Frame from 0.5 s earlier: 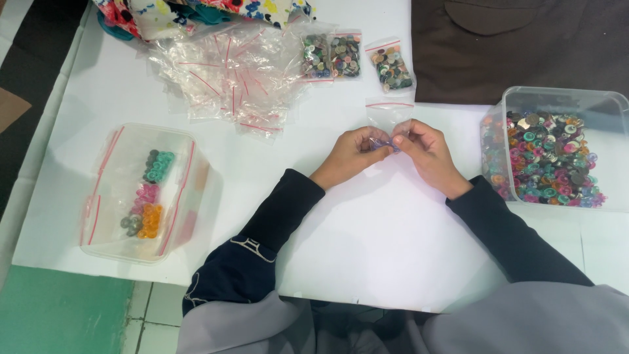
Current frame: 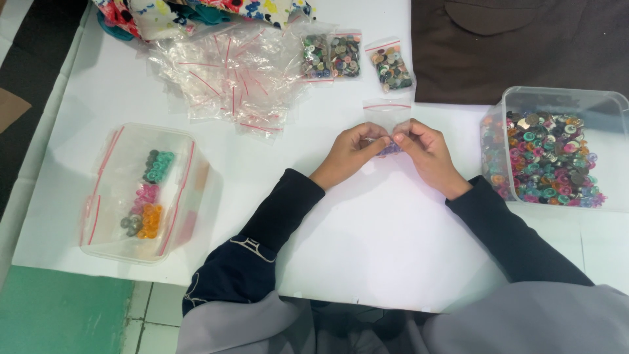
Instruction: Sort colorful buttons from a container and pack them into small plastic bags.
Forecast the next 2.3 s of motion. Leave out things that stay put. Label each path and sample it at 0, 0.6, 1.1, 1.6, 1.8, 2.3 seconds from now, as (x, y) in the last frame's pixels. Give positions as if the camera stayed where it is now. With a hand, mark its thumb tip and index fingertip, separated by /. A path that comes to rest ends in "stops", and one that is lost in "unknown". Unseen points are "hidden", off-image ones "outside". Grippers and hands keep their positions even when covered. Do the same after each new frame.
left hand: (388, 140)/(390, 135) (388, 139)/(389, 134) (384, 135)/(385, 128) (386, 141)/(387, 133) (384, 141)/(386, 132) (385, 155)/(388, 135)
right hand: (393, 134)/(390, 142) (390, 138)/(391, 137) (407, 126)/(399, 129) (393, 138)/(397, 132) stops

